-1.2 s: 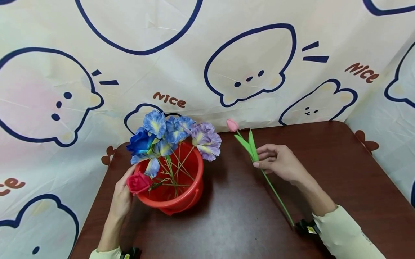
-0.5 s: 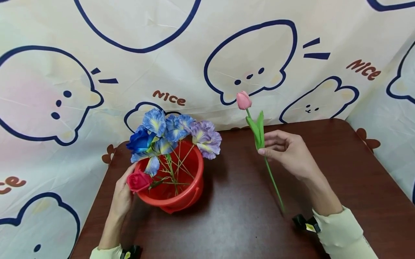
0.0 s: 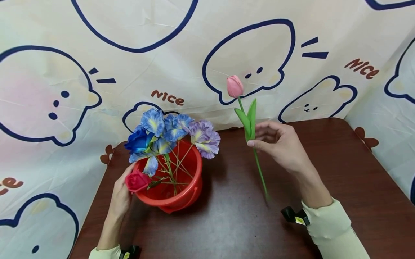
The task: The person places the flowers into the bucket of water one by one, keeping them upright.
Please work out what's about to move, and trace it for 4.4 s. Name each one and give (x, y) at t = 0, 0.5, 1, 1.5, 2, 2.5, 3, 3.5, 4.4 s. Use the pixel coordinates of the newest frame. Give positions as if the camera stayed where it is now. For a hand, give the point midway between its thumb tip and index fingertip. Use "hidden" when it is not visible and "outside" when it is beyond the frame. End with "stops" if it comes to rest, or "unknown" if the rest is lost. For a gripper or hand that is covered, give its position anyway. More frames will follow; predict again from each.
pink tulip with green leaves: (252, 139) (231, 129) (209, 118) (188, 104) (170, 113) (164, 137) (164, 153) (164, 160) (162, 160)
right hand: (245, 137) (225, 128) (203, 116) (182, 101) (163, 111) (157, 136) (158, 154) (160, 160) (159, 161)

